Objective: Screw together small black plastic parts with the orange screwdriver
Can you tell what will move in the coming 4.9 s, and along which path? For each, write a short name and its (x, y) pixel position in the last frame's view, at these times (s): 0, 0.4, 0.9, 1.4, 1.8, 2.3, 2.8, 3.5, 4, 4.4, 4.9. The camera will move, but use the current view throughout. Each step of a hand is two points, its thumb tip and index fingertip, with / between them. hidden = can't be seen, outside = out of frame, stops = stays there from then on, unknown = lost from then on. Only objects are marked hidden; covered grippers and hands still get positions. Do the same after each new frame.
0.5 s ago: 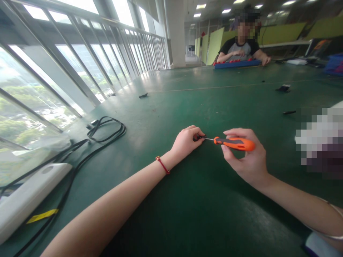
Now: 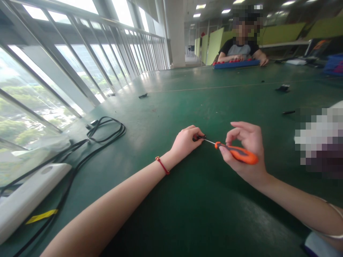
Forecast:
orange and black screwdriver: (236, 152) (236, 152) (235, 145) (236, 152) (237, 152) (235, 153) (238, 140) (229, 141) (225, 142) stops
left hand: (202, 140)/(203, 139) (202, 140)/(204, 139) (202, 139)/(203, 139) (201, 140)/(204, 139) (202, 139)/(204, 139) (202, 140)/(203, 140) (200, 138)/(202, 136) (204, 139)/(206, 138) (209, 142)/(210, 141) (207, 142)/(208, 141) (202, 142)/(204, 142)
right hand: (221, 147)/(227, 130) (218, 147)/(223, 134) (222, 145)/(224, 136) (219, 147)/(222, 139) (220, 146)/(220, 143) (221, 148)/(219, 142) (224, 135)/(224, 138) (216, 140)/(216, 137) (214, 144)/(213, 141) stops

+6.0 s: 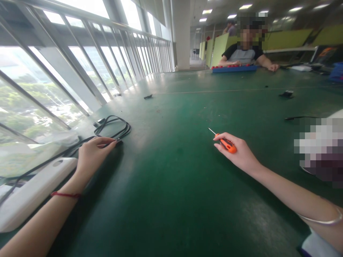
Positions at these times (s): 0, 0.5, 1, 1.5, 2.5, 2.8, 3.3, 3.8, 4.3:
small black plastic part: (118, 142) (118, 142) (119, 142) (119, 143) (119, 142) (120, 142) (119, 141) (119, 142) (186, 149)
left hand: (117, 143)/(115, 142) (117, 145)/(114, 144) (117, 144)/(113, 144) (119, 144)/(115, 143) (118, 144)/(116, 143) (119, 143)/(116, 142) (118, 144)/(117, 138) (118, 144)/(120, 140) (186, 150)/(191, 149)

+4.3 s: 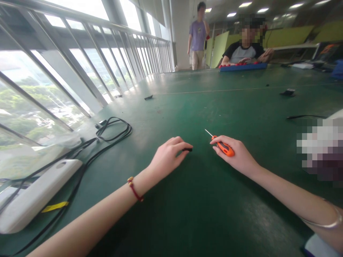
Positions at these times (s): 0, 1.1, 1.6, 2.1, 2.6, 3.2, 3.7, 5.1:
small black plastic part: (188, 149) (207, 147) (206, 146) (202, 143) (204, 145) stops
left hand: (187, 151)/(192, 149) (208, 150)/(209, 147) (207, 148)/(208, 148) (203, 146)/(204, 145) (205, 146)/(205, 145) (204, 145)/(204, 145) (208, 148)/(208, 147) (207, 147)/(207, 146)
right hand: (215, 149)/(211, 147) (217, 149)/(215, 148) (217, 147)/(214, 146) (218, 154)/(217, 151) (218, 150)/(216, 150) (222, 153)/(218, 151) (221, 146)/(217, 144) (219, 147)/(213, 144)

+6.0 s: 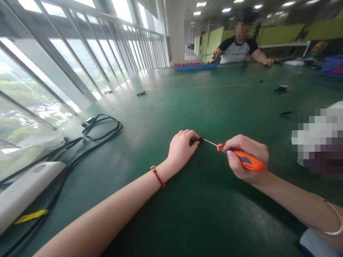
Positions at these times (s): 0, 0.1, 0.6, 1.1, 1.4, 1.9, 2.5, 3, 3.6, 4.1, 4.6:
orange and black screwdriver: (240, 157) (240, 158) (238, 155) (238, 155) (236, 146) (236, 157) (238, 154) (237, 149) (238, 155) (238, 155) (233, 144)
right hand: (226, 151)/(225, 156) (227, 151)/(226, 156) (225, 149)/(225, 153) (218, 149)/(222, 142) (221, 148)/(229, 133) (218, 150)/(225, 133) (220, 146)/(222, 142) (221, 144)/(224, 137) (217, 148)/(220, 139) (217, 148)/(218, 145) (220, 145)/(224, 136)

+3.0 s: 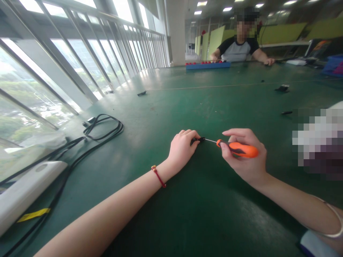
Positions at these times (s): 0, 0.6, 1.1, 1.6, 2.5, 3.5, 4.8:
right hand: (222, 144)/(224, 137) (217, 148)/(221, 139) (217, 147)/(218, 145) (221, 145)/(225, 136) (219, 146)/(225, 129) (220, 145)/(221, 140) (220, 146)/(226, 130)

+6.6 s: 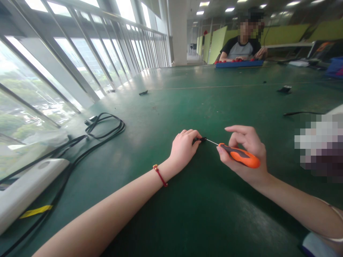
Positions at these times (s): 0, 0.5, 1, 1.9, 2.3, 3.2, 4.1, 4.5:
orange and black screwdriver: (238, 155) (241, 155) (242, 154) (240, 150) (242, 155) (242, 151) (240, 141) (241, 143)
right hand: (219, 147)/(225, 133) (219, 145)/(220, 143) (220, 146)/(221, 143) (222, 145)/(225, 137) (220, 145)/(220, 143) (220, 144)/(226, 144) (222, 142)/(231, 131) (223, 143)/(231, 135)

